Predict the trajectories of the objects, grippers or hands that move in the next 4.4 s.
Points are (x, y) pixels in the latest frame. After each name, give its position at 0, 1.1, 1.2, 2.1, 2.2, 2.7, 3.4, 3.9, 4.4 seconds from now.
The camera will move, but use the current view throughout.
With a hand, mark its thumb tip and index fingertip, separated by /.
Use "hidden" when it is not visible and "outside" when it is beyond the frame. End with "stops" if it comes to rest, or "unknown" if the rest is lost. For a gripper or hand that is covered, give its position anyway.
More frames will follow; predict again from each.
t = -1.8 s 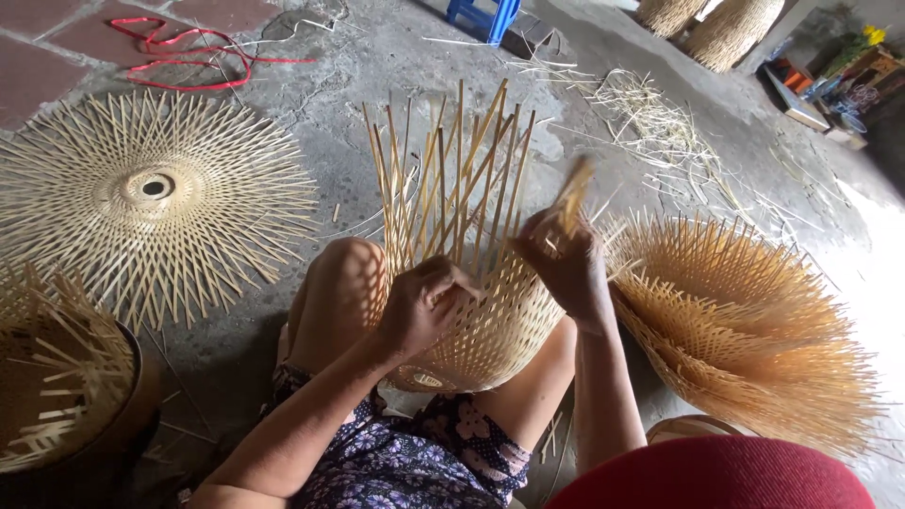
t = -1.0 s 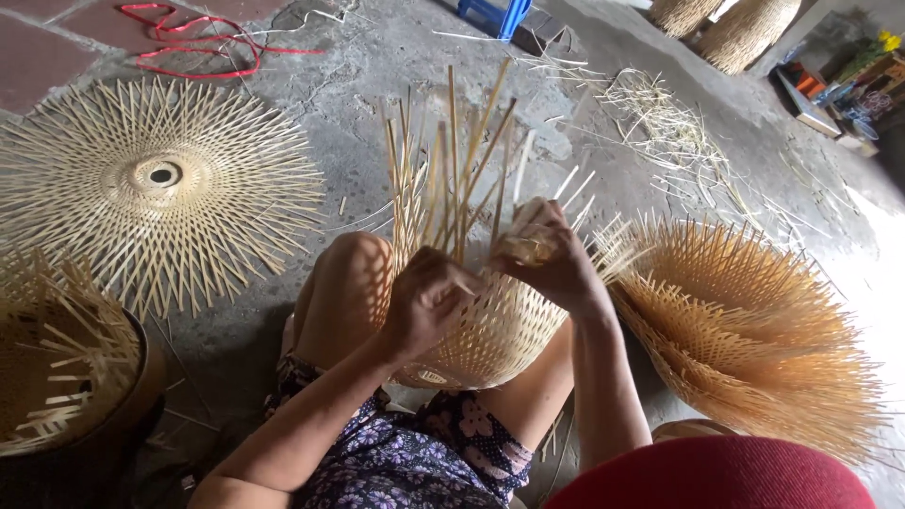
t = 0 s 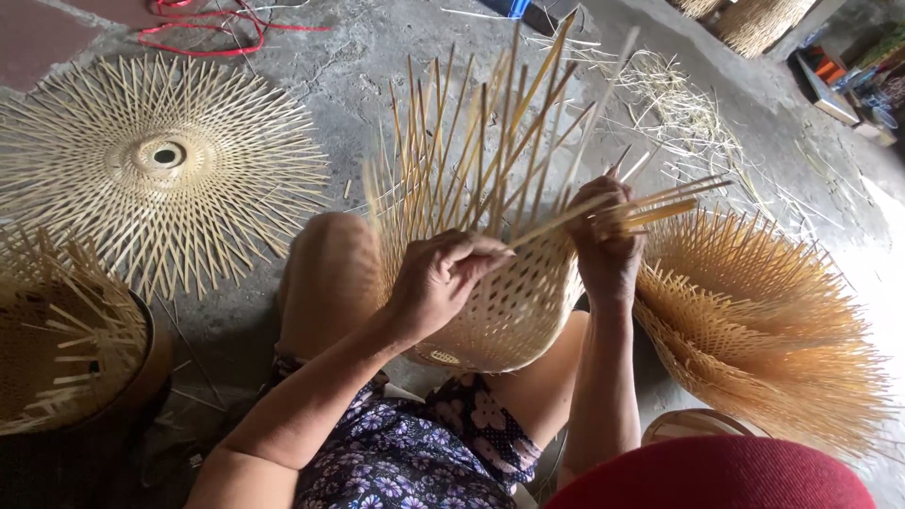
partly woven bamboo basket: (484, 263) (471, 276) (470, 277) (468, 274) (470, 275) (464, 275) (479, 276) (475, 272) (470, 268)
left hand: (498, 258)/(500, 253) (487, 276)/(483, 234) (482, 278)/(482, 240) (483, 286)/(484, 280) (477, 286)/(479, 281) (489, 280)/(495, 290) (501, 283)/(497, 274) (492, 274)/(494, 265) (488, 270)/(481, 283)
right hand: (559, 211)/(556, 210) (549, 223)/(559, 223) (549, 223)/(559, 224) (541, 228)/(539, 214) (532, 228)/(535, 215) (502, 246)/(522, 227) (571, 226)/(575, 217) (541, 221)/(550, 201) (512, 251)/(517, 229)

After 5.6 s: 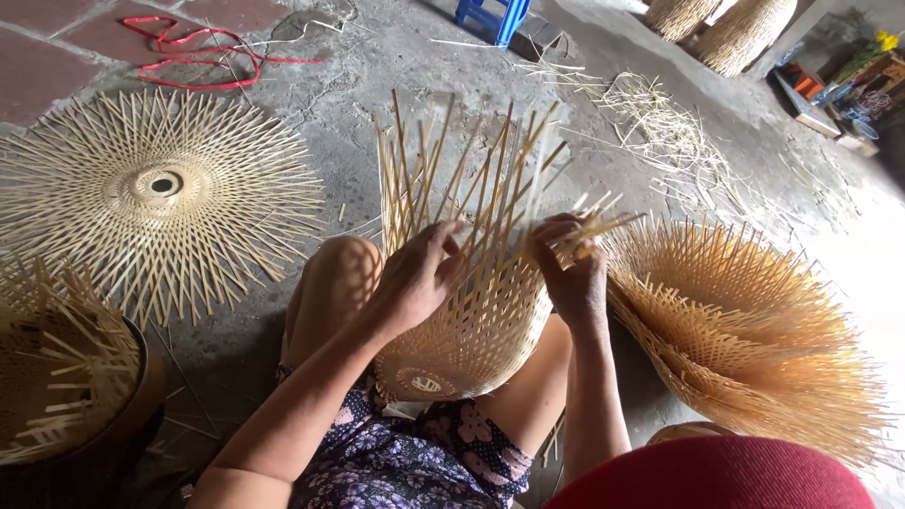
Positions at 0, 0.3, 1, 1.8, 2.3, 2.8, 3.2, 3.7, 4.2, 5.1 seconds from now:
partly woven bamboo basket: (464, 290) (466, 285) (466, 295) (467, 294) (466, 292) (466, 289) (461, 290) (466, 290) (446, 295) (463, 289)
left hand: (457, 260)/(456, 226) (472, 260)/(466, 242) (481, 292)/(471, 262) (486, 301)/(482, 294) (479, 297)/(479, 293) (482, 295)/(481, 271) (486, 294)/(480, 283) (480, 301)/(481, 286) (453, 290)/(453, 279) (473, 301)/(473, 307)
right hand: (536, 238)/(536, 241) (554, 245)/(562, 243) (540, 242)/(550, 249) (525, 249)/(533, 244) (506, 281)/(509, 262) (504, 271)/(512, 252) (509, 282)/(516, 262) (526, 243)/(534, 233) (499, 257)/(511, 235) (476, 276)/(478, 255)

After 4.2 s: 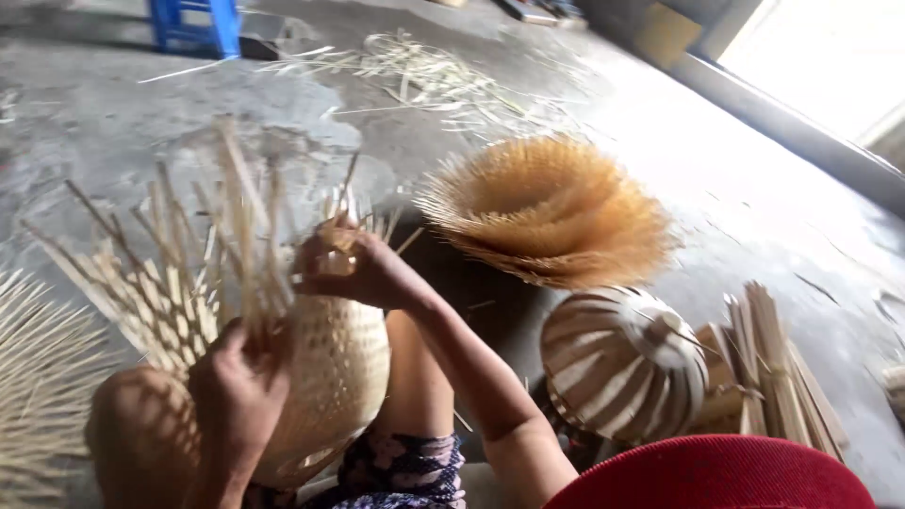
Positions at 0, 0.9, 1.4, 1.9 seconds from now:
partly woven bamboo basket: (276, 353) (286, 340) stops
left hand: (287, 341)/(279, 330) (304, 344)/(304, 352) (310, 335)/(288, 336) (306, 336)/(290, 334)
right hand: (306, 287)/(308, 258) (293, 318)/(283, 297) (327, 309)/(321, 292) (319, 270)/(313, 254)

